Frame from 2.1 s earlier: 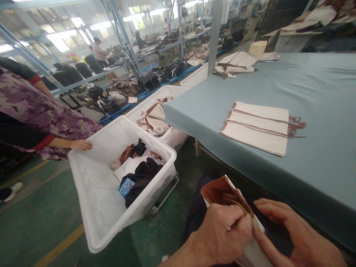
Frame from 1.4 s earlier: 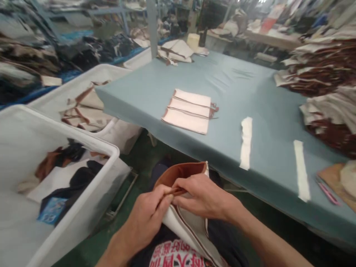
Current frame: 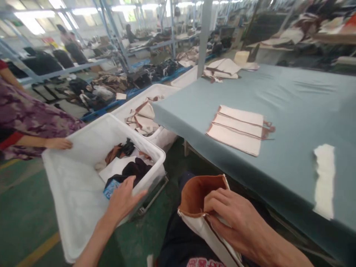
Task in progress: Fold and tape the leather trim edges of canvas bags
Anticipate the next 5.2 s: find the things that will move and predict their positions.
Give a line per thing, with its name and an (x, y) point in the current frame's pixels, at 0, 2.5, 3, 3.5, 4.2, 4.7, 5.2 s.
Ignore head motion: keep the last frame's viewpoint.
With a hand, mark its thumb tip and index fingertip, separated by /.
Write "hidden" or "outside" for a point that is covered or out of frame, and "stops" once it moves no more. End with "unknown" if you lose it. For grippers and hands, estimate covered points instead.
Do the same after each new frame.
cream canvas bag with brown leather trim: (205, 215) hidden hidden (178, 190) (173, 184) stops
small blue packet: (111, 189) (163, 108) (174, 104) (177, 106) stops
left hand: (144, 190)/(138, 178) (162, 104)/(161, 105) (174, 97)/(172, 97) (132, 140)/(130, 140) (143, 191)/(142, 183) (144, 193)/(143, 189) (142, 192)/(142, 187)

